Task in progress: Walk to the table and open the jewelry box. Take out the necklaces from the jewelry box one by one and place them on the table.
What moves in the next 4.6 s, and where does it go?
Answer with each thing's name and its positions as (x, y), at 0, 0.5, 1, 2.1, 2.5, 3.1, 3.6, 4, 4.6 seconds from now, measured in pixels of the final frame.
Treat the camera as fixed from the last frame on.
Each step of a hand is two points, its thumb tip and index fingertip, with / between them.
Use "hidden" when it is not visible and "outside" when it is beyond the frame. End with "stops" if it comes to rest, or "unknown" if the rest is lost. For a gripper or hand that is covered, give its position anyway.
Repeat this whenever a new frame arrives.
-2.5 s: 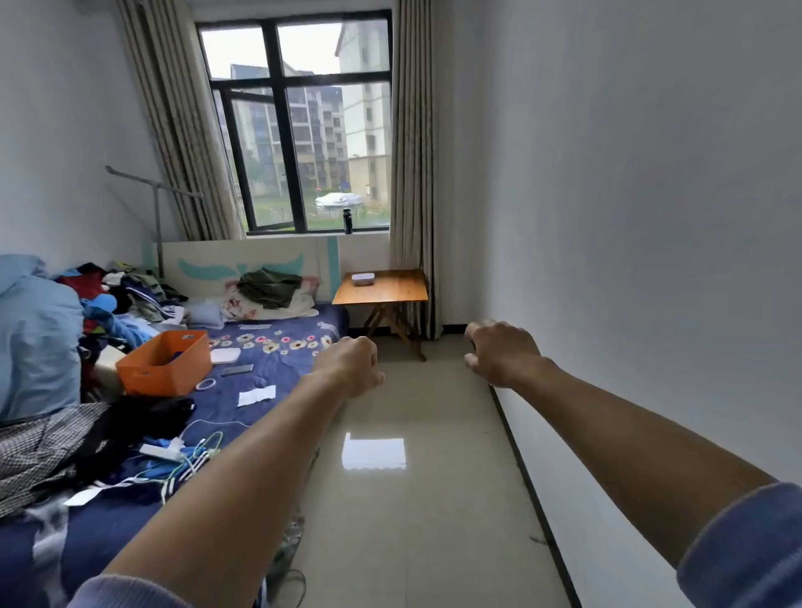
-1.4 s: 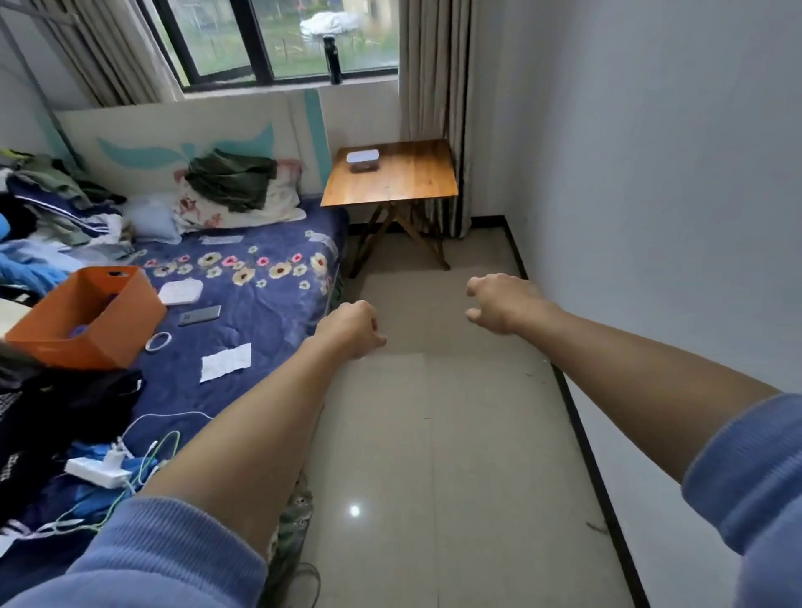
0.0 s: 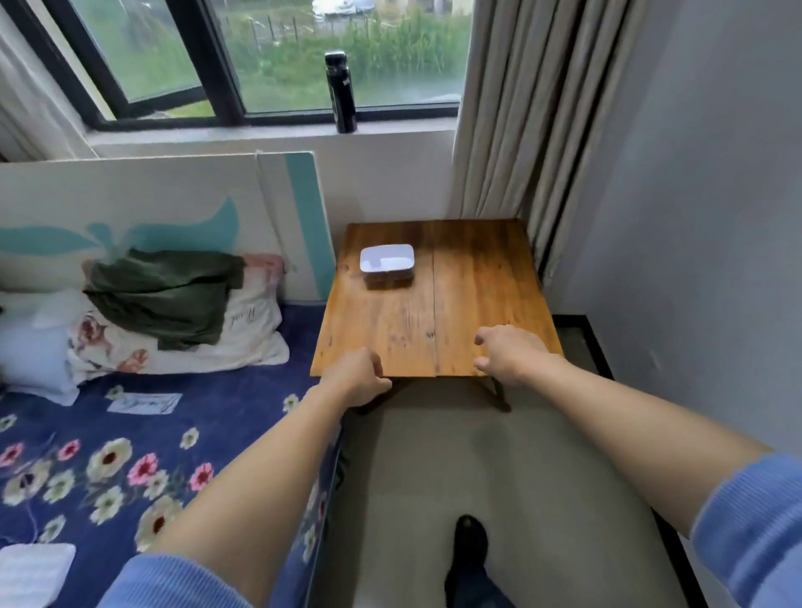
thin necklace with small cluster pendant: hidden hidden hidden (388, 259) (388, 259) (388, 259) (386, 257) (379, 231) (407, 303)
left hand: (391, 380)/(381, 379) (368, 283)/(360, 286) (357, 264)/(352, 265) (360, 264)/(360, 268) (361, 266)/(362, 270) (361, 266)/(364, 271) (361, 267)/(364, 270) (360, 264)/(361, 269) (378, 290)/(378, 291)
right hand: (474, 355)/(476, 339) (418, 275)/(421, 270) (398, 265)/(403, 262) (402, 222)/(403, 224) (409, 237)/(417, 241) (389, 252)/(389, 254) (387, 256)/(390, 259) (388, 232)/(385, 229) (412, 320)/(412, 318)

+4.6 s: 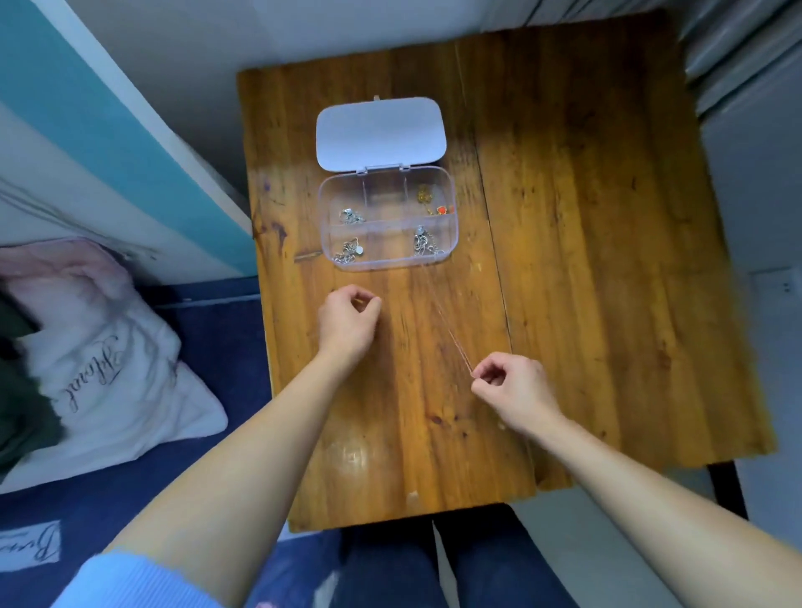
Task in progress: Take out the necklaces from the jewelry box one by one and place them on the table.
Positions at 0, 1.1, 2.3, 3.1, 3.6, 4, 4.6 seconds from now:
thin necklace with small cluster pendant: (451, 332) (460, 352) (342, 377) stops
silver necklace with flat round pendant: (348, 251) (348, 251) (348, 251) (348, 251) (347, 249) (358, 242) (460, 247)
left hand: (377, 299)/(377, 304) (433, 290)/(424, 298) (309, 221)/(312, 246) (323, 219)/(321, 247) (323, 218)/(320, 248) (309, 234)/(323, 214) (397, 232)/(391, 247)
right hand: (475, 384)/(475, 385) (489, 416)/(487, 413) (382, 289)/(385, 286) (355, 249)/(363, 249) (352, 241)/(360, 242) (387, 238)/(384, 228) (492, 254)/(487, 246)

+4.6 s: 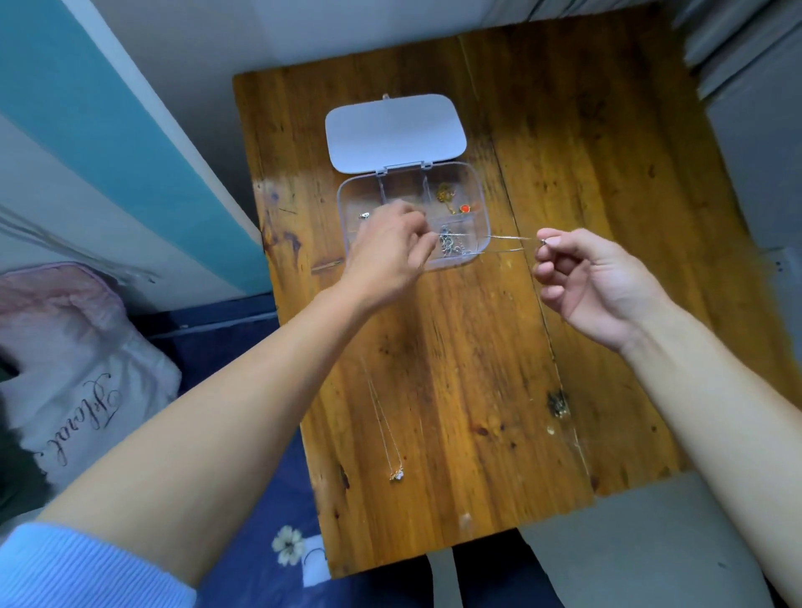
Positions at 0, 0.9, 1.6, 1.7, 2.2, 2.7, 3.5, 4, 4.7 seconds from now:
silver necklace with flat round pendant: (504, 242) (443, 332) (421, 380) (421, 380) (423, 387) stops
silver necklace with small gem pendant: (366, 216) (366, 216) (366, 216) (366, 216) (366, 216) (364, 222) (445, 189) (480, 210) (467, 369)
left hand: (433, 232)/(425, 248) (372, 288)/(372, 283) (400, 298)/(393, 301) (401, 293)/(389, 297) (347, 244)/(346, 255) (346, 244)/(344, 254) (420, 228)/(414, 204) (400, 199)/(409, 228) (435, 295)/(433, 291)
right hand: (543, 246)/(537, 237) (524, 381)/(522, 381) (444, 462)/(447, 465) (448, 451)/(454, 450) (373, 209)/(374, 208) (369, 206)/(368, 201) (474, 167)/(467, 167) (569, 212)/(564, 205) (503, 447)/(506, 450)

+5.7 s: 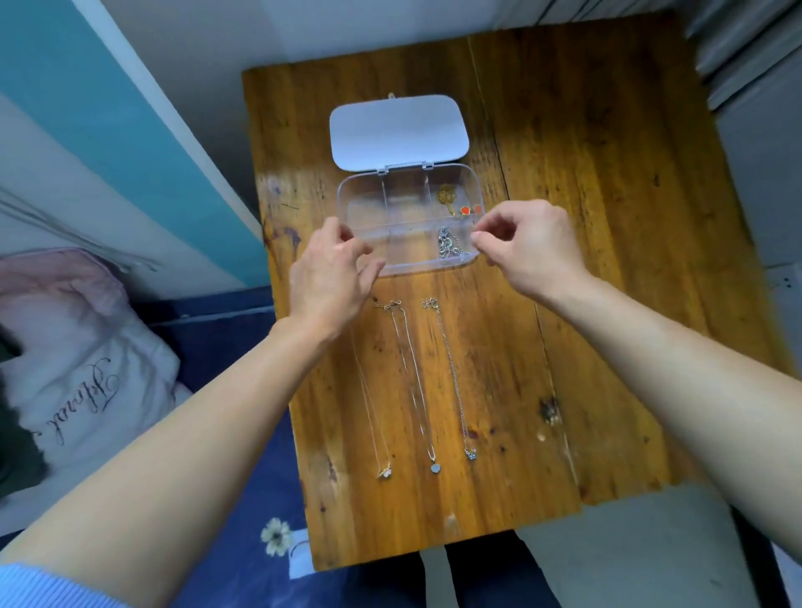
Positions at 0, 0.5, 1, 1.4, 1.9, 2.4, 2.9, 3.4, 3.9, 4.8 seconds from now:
silver necklace with oval pendant: (447, 243) (447, 251) (481, 234) (529, 237) (565, 236) (523, 343) (494, 373) stops
left hand: (382, 253)/(369, 247) (375, 260)/(366, 268) (381, 258)/(372, 261) (478, 258)/(477, 228) (495, 217)/(487, 241) (443, 276)/(455, 278) (451, 290)/(458, 293) (472, 274)/(464, 272) (411, 274)/(396, 284) (401, 278)/(399, 280)
right hand: (471, 234)/(471, 238) (451, 228)/(448, 233) (520, 205)/(513, 205) (587, 226)/(576, 224) (639, 254)/(632, 248) (591, 391)/(590, 387) (521, 450)/(526, 458) (545, 428)/(559, 436) (468, 195)/(465, 198) (447, 204)/(452, 205)

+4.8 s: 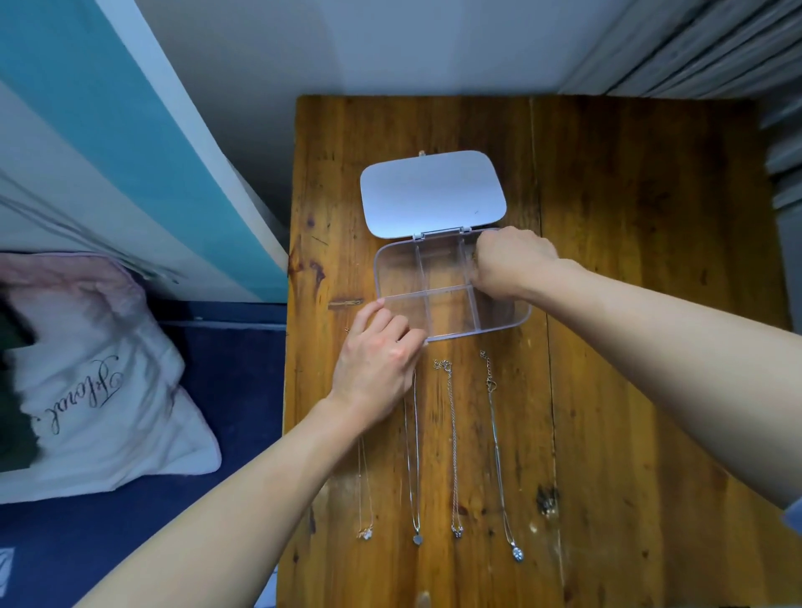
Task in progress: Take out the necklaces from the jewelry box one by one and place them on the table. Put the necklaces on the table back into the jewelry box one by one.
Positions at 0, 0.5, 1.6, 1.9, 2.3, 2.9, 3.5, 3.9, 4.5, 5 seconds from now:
silver necklace with small gem pendant: (452, 441) (452, 441) (452, 441) (452, 441) (452, 441) (452, 441) (452, 441) (452, 441) (471, 431) (535, 312)
gold necklace with red pendant: (476, 265) (470, 268) (653, 238) (642, 303) (584, 419) (586, 458) (544, 444) stops
left hand: (418, 340)/(416, 339) (419, 338)/(417, 338) (572, 254)/(554, 275) (557, 263)/(559, 294) (534, 338)/(542, 341) (533, 358)/(530, 358) (386, 364)/(377, 359) (322, 418)/(311, 392) (379, 424)/(367, 410) (418, 435)/(394, 425)
right hand: (480, 267)/(485, 271) (473, 281)/(477, 287) (703, 222)/(698, 213) (667, 329)/(664, 315) (573, 492)/(580, 500) (559, 516)/(571, 529) (499, 473)/(505, 469) (444, 426)/(458, 413) (481, 423)/(467, 425) (573, 298)/(552, 299)

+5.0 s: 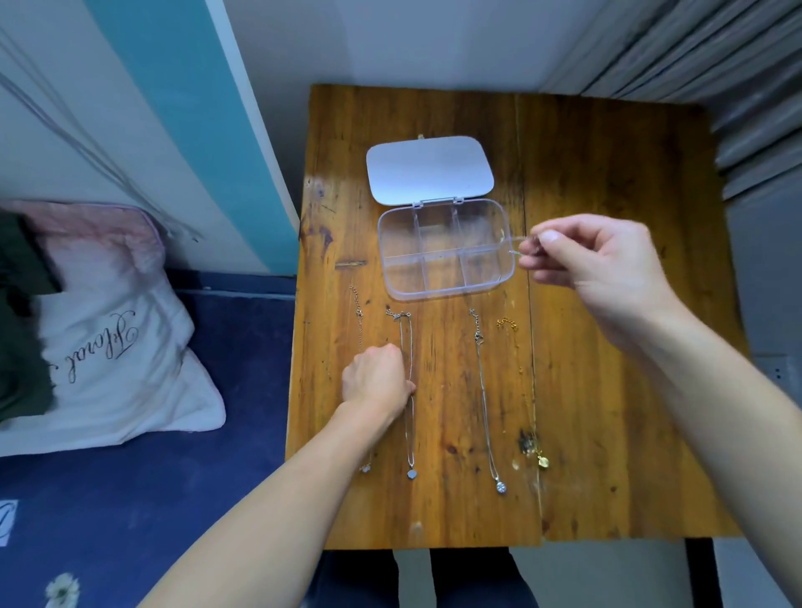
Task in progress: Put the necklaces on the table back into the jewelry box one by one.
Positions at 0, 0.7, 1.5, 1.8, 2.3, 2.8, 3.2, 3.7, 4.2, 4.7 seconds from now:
silver necklace with flat round pendant: (410, 389) (411, 381) (447, 320) (419, 251) (400, 285) stops
silver necklace with small gem pendant: (516, 247) (504, 257) (492, 269) stops
silver necklace with oval pendant: (484, 396) (484, 396) (484, 396) (484, 396) (484, 396) (484, 396) (487, 376) (526, 238) (513, 166) (514, 176)
left hand: (414, 381)/(392, 373) (416, 387)/(403, 382) (436, 307)/(429, 315) (422, 225)/(414, 228) (396, 263)/(403, 259) (393, 270)/(382, 268) (387, 271)/(382, 274) stops
right hand: (546, 233)/(529, 233) (518, 238)/(511, 236) (508, 250)/(510, 232) (508, 249)/(510, 232) (508, 249)/(511, 231) (474, 378)/(501, 384) (490, 372)/(497, 382) (539, 200)/(535, 197) (544, 125)/(537, 123) (541, 126)/(534, 120)

